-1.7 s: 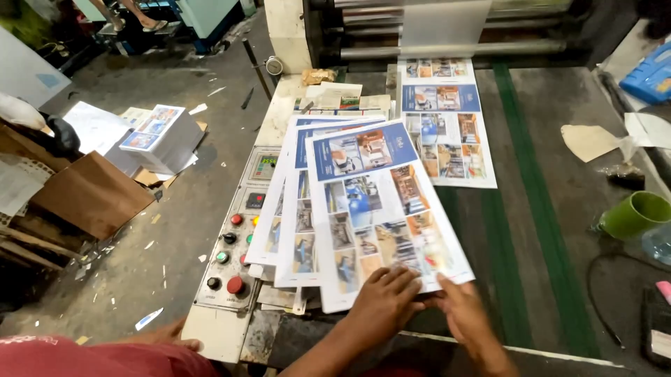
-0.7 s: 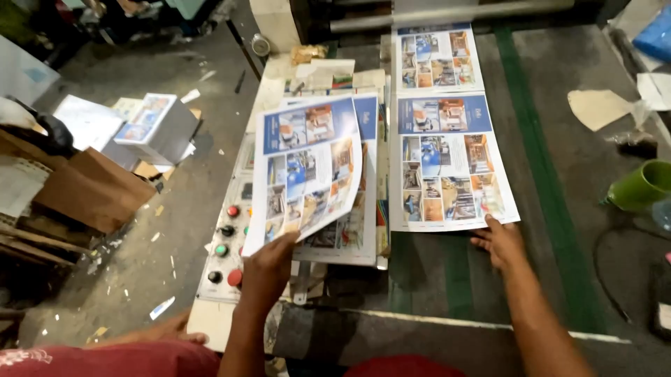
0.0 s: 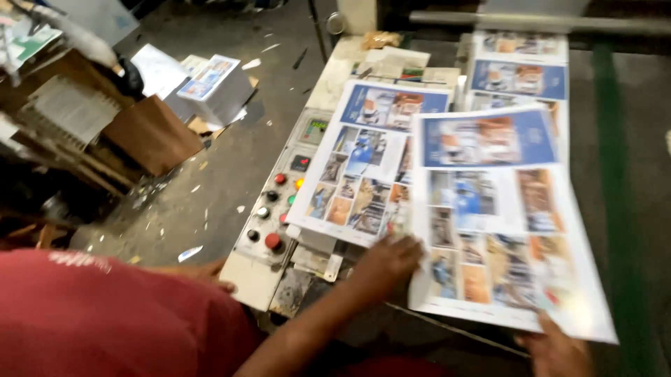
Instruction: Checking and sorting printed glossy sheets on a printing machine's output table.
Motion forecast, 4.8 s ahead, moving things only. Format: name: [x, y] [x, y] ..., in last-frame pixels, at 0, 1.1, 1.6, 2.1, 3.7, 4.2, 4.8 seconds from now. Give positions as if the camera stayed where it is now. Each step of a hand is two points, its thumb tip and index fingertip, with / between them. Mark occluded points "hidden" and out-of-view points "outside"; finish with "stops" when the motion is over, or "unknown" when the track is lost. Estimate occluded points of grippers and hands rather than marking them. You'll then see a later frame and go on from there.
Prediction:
glossy printed sheet: [498, 215] [490, 102] [490, 102] [490, 102] hidden hidden hidden
glossy printed sheet: [369, 160] [372, 139] [390, 189] hidden [487, 84] [487, 84] hidden
glossy printed sheet: hidden [398, 208] [398, 208] [375, 164] [394, 232] [512, 221] [581, 128]
glossy printed sheet: hidden hidden hidden hidden [343, 172] [373, 166] [391, 169]
left hand: [418, 276]/[421, 256] [355, 221]/[362, 214] [414, 273]/[420, 256] [358, 255]/[358, 225] [387, 272]/[393, 263] [353, 247]/[359, 238] [364, 250]/[369, 239]
right hand: [542, 318]/[550, 293] [513, 249]/[504, 246] unknown

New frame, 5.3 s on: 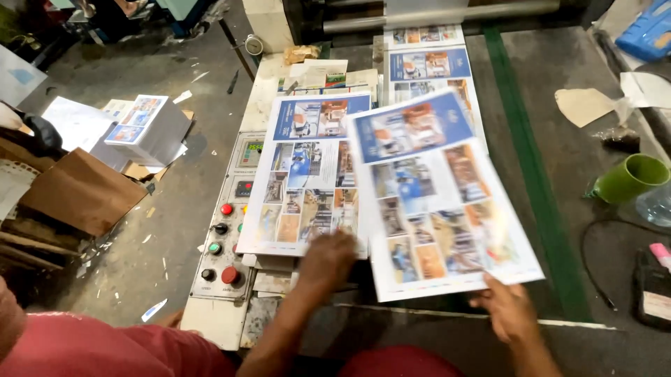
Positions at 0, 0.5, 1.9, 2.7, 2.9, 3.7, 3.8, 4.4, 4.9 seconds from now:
glossy printed sheet: [438, 194] [449, 203] [385, 61] [385, 61] [385, 61] hidden hidden hidden hidden
glossy printed sheet: [309, 170] [315, 162] [449, 213] [432, 135] [432, 135] [432, 135] [432, 135] hidden hidden
glossy printed sheet: hidden hidden [291, 173] [299, 163] [311, 161] [449, 220] [454, 220] [442, 91] [442, 91]
glossy printed sheet: hidden hidden hidden [340, 207] [340, 207] [306, 166] [308, 164] [308, 176] [373, 188]
left hand: [358, 263]/[356, 247] [324, 246]/[321, 232] [320, 269]/[315, 233] [285, 236]/[287, 223] [324, 254]/[330, 236] [307, 257]/[306, 238] [300, 249]/[303, 237] [292, 250]/[293, 238] [397, 277]/[395, 260]
right hand: [485, 276]/[479, 270] [483, 282]/[479, 272] [524, 301]/[519, 294] [480, 232]/[479, 224] [432, 266]/[428, 252] [527, 318]/[522, 308] [525, 317]/[521, 307] [482, 229]/[479, 224] [427, 266]/[418, 262]

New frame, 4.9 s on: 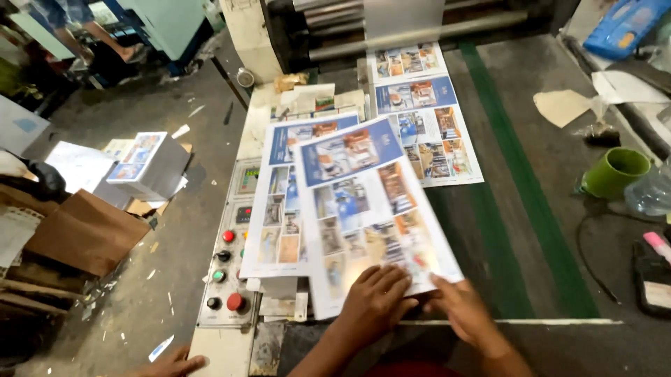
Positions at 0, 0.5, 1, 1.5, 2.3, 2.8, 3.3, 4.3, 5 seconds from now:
glossy printed sheet: [369, 209] [460, 239] [438, 187] [416, 98] [416, 98] [416, 98] [416, 98] hidden hidden
glossy printed sheet: [281, 194] [315, 193] [313, 194] [350, 216] [449, 230] [433, 169] stops
glossy printed sheet: hidden hidden [345, 250] [345, 250] [315, 192] [312, 191] [366, 225] [439, 210] [410, 108]
glossy printed sheet: hidden hidden hidden hidden hidden hidden [275, 204] [310, 194] [372, 223]
left hand: [402, 296]/[398, 278] [332, 282]/[327, 251] [311, 248]/[310, 241] [394, 292]/[392, 281] [326, 274]/[321, 248] [312, 262]/[312, 251] [407, 312]/[407, 296] [318, 259]/[316, 253] [418, 312]/[411, 298]
right hand: [432, 283]/[422, 280] [534, 323]/[528, 317] [485, 242]/[479, 240] [420, 295]/[410, 286] [511, 309]/[504, 304] [489, 265]/[487, 255] [437, 289]/[426, 284] [489, 272]/[485, 269] [452, 293]/[443, 291]

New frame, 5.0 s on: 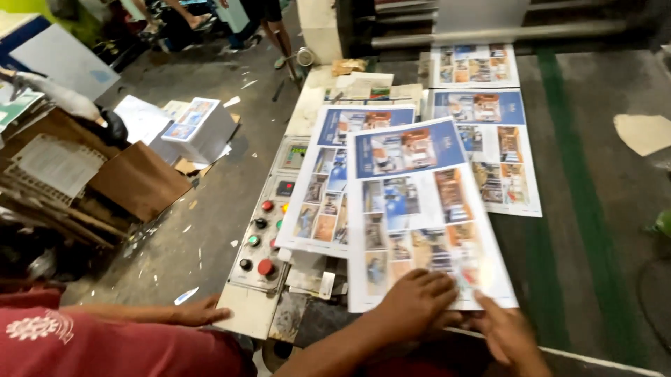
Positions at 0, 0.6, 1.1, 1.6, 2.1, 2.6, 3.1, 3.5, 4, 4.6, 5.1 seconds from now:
glossy printed sheet: [419, 209] [500, 245] [493, 194] [501, 106] [501, 106] [501, 106] [501, 106] [501, 106] hidden hidden hidden
glossy printed sheet: [323, 178] [355, 170] [364, 170] [403, 185] [487, 233] [505, 233] [506, 160] stops
glossy printed sheet: hidden hidden hidden [311, 179] [311, 179] [364, 177] [363, 181] [430, 220] [516, 247] [505, 177] [505, 177]
glossy printed sheet: hidden hidden hidden hidden hidden hidden hidden [321, 189] [357, 173] [368, 183] [426, 210]
left hand: [446, 308]/[442, 292] [361, 260]/[360, 232] [362, 263]/[358, 233] [404, 262]/[404, 256] [384, 261]/[377, 233] [361, 268]/[360, 240] [360, 247]/[360, 238] [430, 301]/[432, 285] [360, 264]/[360, 233] [355, 242]/[356, 237] [431, 298]/[434, 279]
right hand: [480, 297]/[471, 293] [560, 344]/[555, 334] [527, 265]/[521, 258] [476, 297]/[469, 283] [542, 322]/[535, 312] [543, 324]/[537, 321] [512, 278]/[505, 270] [481, 300]/[468, 293] [569, 343]/[565, 334] [529, 285]/[526, 277] [494, 295]/[486, 287]

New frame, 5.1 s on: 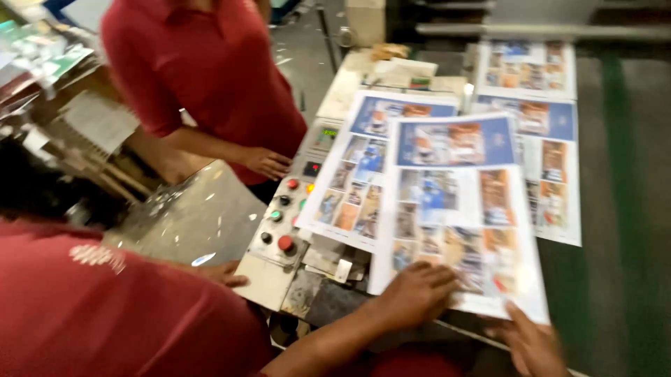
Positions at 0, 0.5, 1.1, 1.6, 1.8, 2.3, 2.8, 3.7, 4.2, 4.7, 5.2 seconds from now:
glossy printed sheet: [456, 209] [490, 213] [526, 218] [550, 95] [550, 95] [550, 95] [550, 95] [550, 95] hidden hidden hidden
glossy printed sheet: [356, 168] [380, 174] [391, 178] [429, 197] [471, 212] [540, 261] [536, 225] [532, 123] stops
glossy printed sheet: hidden hidden hidden [378, 173] [378, 173] [397, 161] [405, 171] [504, 245] [536, 256] [574, 137] [574, 137]
glossy printed sheet: hidden hidden hidden hidden hidden hidden hidden [380, 183] [383, 177] [377, 166] [452, 212]
left hand: [447, 300]/[453, 281] [385, 263]/[382, 234] [377, 260]/[380, 245] [437, 286]/[442, 268] [453, 308]/[456, 284] [378, 249]/[379, 236] [380, 251]/[384, 245] [410, 285]/[409, 261] [373, 248]/[375, 244] [358, 222]/[362, 210] [443, 313]/[445, 289]

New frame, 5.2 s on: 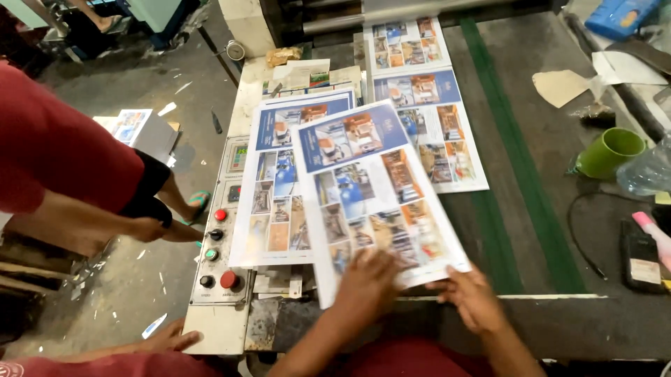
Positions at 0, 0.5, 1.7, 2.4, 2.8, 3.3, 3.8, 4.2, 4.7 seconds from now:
glossy printed sheet: [375, 197] [462, 222] [423, 86] [423, 86] [423, 86] [423, 86] [423, 86] hidden hidden
glossy printed sheet: [275, 183] [302, 172] [377, 201] [460, 225] [445, 192] [403, 138] stops
glossy printed sheet: hidden hidden [275, 185] [300, 182] [304, 192] [352, 201] [457, 219] [450, 218] [437, 170]
glossy printed sheet: hidden hidden hidden [356, 190] [356, 190] [356, 190] [356, 190] [305, 175] [312, 186]
left hand: [399, 291]/[394, 267] [310, 254]/[315, 239] [412, 294]/[410, 270] [319, 248]/[320, 240] [332, 253]/[331, 247] [406, 285]/[398, 276] [349, 264]/[322, 230] [327, 255]/[319, 236] [322, 250]/[322, 238]
right hand: [449, 271]/[441, 261] [535, 311]/[530, 302] [438, 272]/[428, 267] [528, 305]/[522, 302] [489, 247]/[484, 243] [433, 278]/[428, 259] [532, 295]/[527, 286] [520, 300]/[515, 293] [489, 265]/[494, 255]

